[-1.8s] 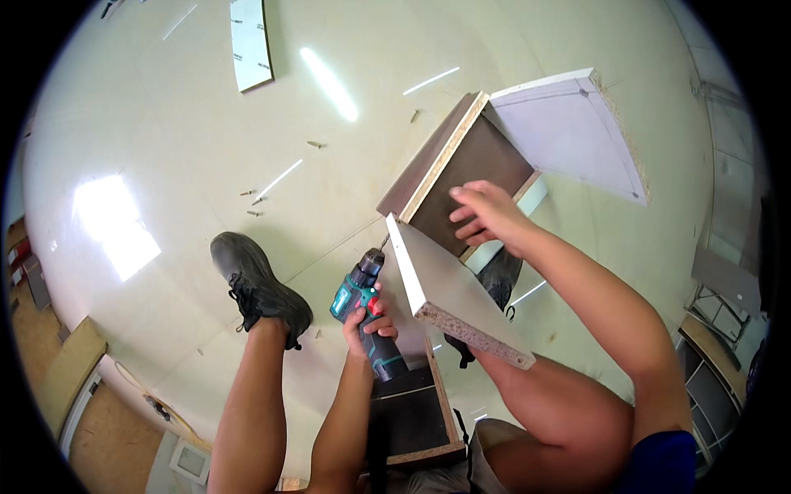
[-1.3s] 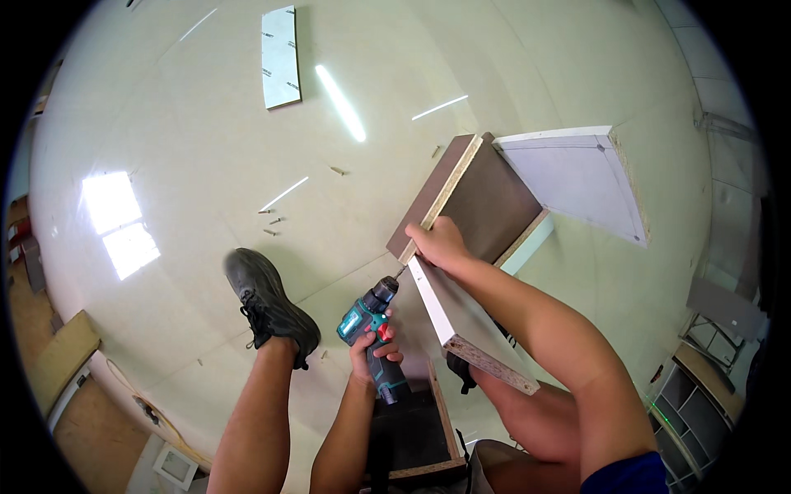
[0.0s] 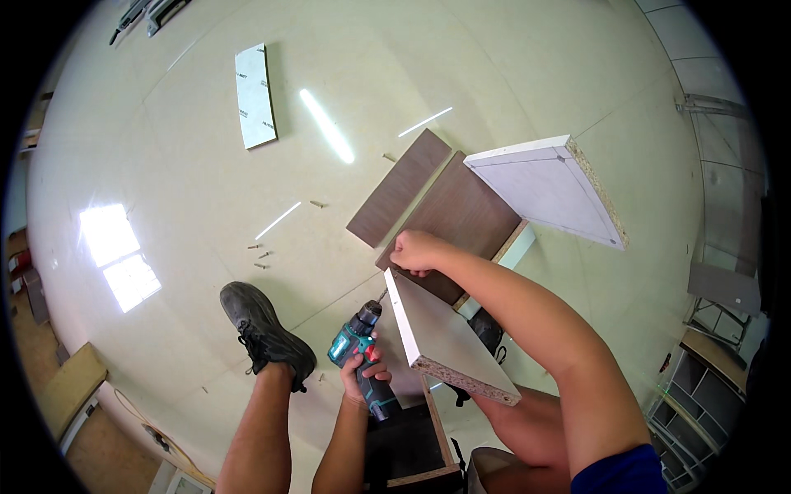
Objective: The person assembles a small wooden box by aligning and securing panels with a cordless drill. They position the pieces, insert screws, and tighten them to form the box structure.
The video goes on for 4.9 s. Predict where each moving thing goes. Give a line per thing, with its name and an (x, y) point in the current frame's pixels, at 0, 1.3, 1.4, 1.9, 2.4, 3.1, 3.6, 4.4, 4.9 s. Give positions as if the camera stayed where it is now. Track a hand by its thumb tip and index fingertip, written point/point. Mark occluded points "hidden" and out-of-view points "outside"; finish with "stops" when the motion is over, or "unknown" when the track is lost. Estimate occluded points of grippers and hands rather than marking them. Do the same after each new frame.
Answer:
narrow brown chipboard plank: (399, 188) (403, 202) (420, 212) (444, 216) (451, 223) (461, 233) (453, 227) stops
left hand: (358, 357)/(373, 335) (362, 356)/(376, 334) (361, 356)/(377, 334) (358, 354)/(373, 334) (358, 350)/(372, 331) (338, 339)/(374, 335) (354, 348)/(368, 332) (363, 349)/(373, 326) (366, 349)/(376, 335)
right hand: (395, 261)/(404, 265) (392, 198)/(405, 194) (414, 216)/(421, 211) (440, 217)/(444, 229) (448, 226)/(451, 240) (455, 239)/(456, 256) (441, 238)/(442, 246) (428, 235)/(432, 242) (429, 234)/(434, 242)

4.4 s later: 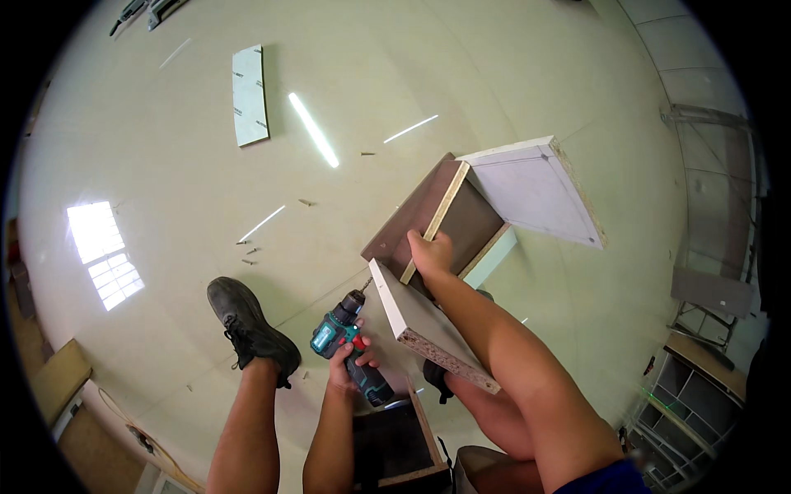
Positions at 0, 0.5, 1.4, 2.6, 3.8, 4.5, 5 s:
narrow brown chipboard plank: (434, 221) (438, 221) (431, 218) (435, 206) stops
left hand: (349, 344)/(359, 322) (352, 344)/(362, 331) (343, 344)/(354, 346) (337, 334)/(349, 334) (336, 338)/(348, 338) (337, 337)/(351, 338) (341, 342)/(350, 319)
right hand: (414, 233)/(418, 240) (416, 232)/(419, 240) (410, 230)/(415, 244) (411, 211)/(413, 234) stops

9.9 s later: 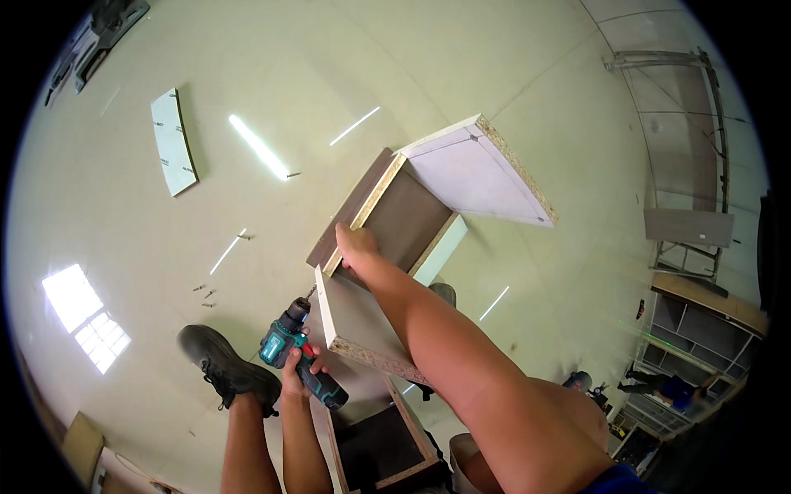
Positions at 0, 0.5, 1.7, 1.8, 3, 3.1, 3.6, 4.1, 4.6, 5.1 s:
teal cordless drill: (288, 345) (286, 347) (275, 343) (277, 344) (278, 341) (277, 341) (288, 342) (279, 333) (273, 331) (269, 330)
brown cabinet frame with white side panels: (400, 226) (400, 226) (400, 226) (400, 226) (400, 226) (400, 226) (400, 226) (388, 256) (399, 261) (396, 270)
narrow brown chipboard plank: (365, 212) (367, 214) (376, 212) (378, 213) (386, 217) (384, 217) (385, 220) (364, 224) (380, 229) (381, 237)
left hand: (294, 350)/(304, 332) (297, 352)/(306, 334) (295, 345)/(304, 330) (295, 346)/(304, 331) (295, 343)/(306, 331) (294, 342)/(305, 330) (297, 337)/(313, 326) (289, 336)/(306, 323) (281, 337)/(298, 322) (278, 335)/(293, 321)
right hand: (342, 227)/(342, 251) (330, 253)/(338, 275) (336, 251)/(357, 271) (337, 251)/(358, 272) (342, 251)/(361, 276) (342, 251)/(361, 275) (344, 247)/(363, 274) (381, 225)/(370, 207) (394, 220)/(391, 215) (395, 222)/(396, 221)

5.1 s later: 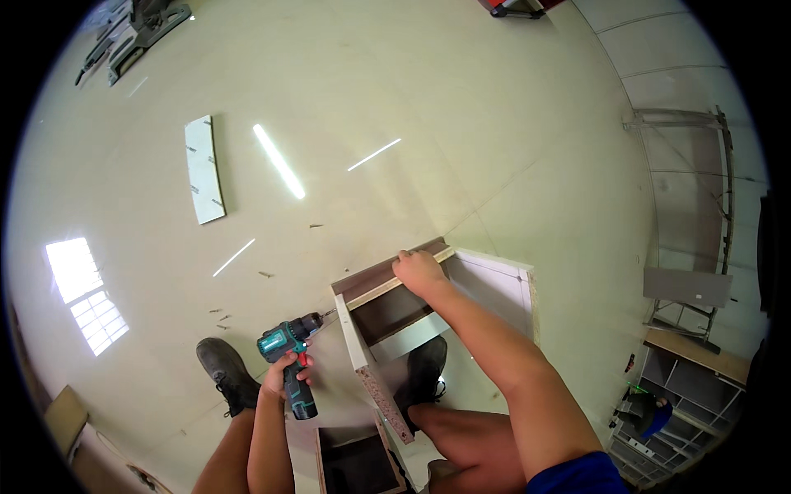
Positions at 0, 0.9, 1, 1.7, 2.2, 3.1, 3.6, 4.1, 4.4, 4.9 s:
teal cordless drill: (285, 350) (247, 239) (253, 234) stops
brown cabinet frame with white side panels: (402, 311) (417, 301) (421, 297) (418, 212) (402, 244) (383, 262) (406, 268) stops
narrow brown chipboard plank: (393, 282) (406, 272) (406, 272) (407, 193) (395, 225) (364, 278) (390, 277) (392, 266) stops
left hand: (293, 355)/(306, 344) (252, 255)/(242, 224) (252, 250)/(243, 218) (350, 324)/(343, 296) (344, 344)/(333, 311) (331, 362)/(315, 330) (317, 320)/(297, 289) (319, 321)/(294, 291) (295, 332)/(281, 323) (309, 382)/(316, 382)
right hand: (407, 270)/(408, 269) (517, 283)/(522, 259) (508, 298)/(508, 281) (532, 311)/(541, 284) (491, 326)/(502, 309) (455, 259)/(473, 272) (461, 250)/(458, 233) (461, 248)/(455, 243) (465, 243)/(455, 238) (468, 242)/(456, 241)

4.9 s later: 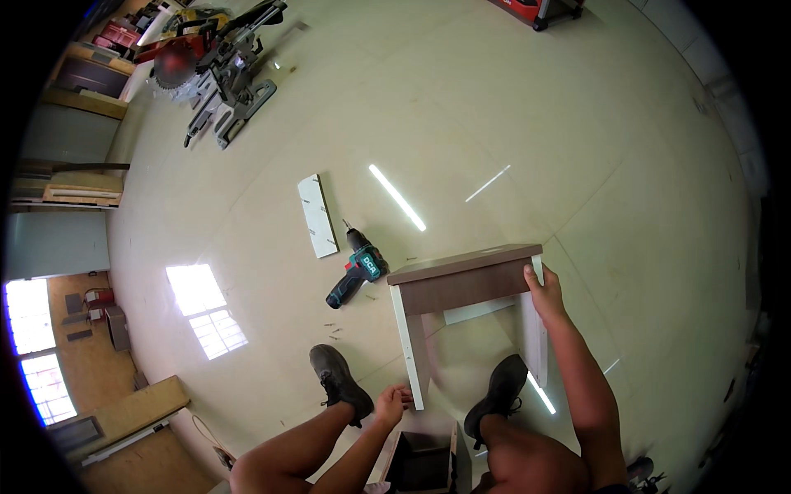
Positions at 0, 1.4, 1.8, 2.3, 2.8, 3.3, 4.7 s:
brown cabinet frame with white side panels: (467, 287) (468, 286) (466, 282) (462, 279) (515, 191) (546, 277) (395, 375)
narrow brown chipboard plank: (466, 288) (467, 296) (466, 294) (465, 294) (512, 246) (545, 269) hidden
left hand: (399, 388)/(406, 390) (391, 352)/(377, 331) (415, 363)/(399, 347) (421, 354)/(421, 346) (450, 251)/(446, 243) (490, 330)/(490, 324) (421, 423)/(390, 396)
right hand: (528, 265)/(524, 265) (534, 293)/(541, 276) (529, 340)/(545, 314) (541, 334)/(544, 305) (580, 267)/(583, 257) (627, 359)/(640, 313) (450, 379)/(449, 369)

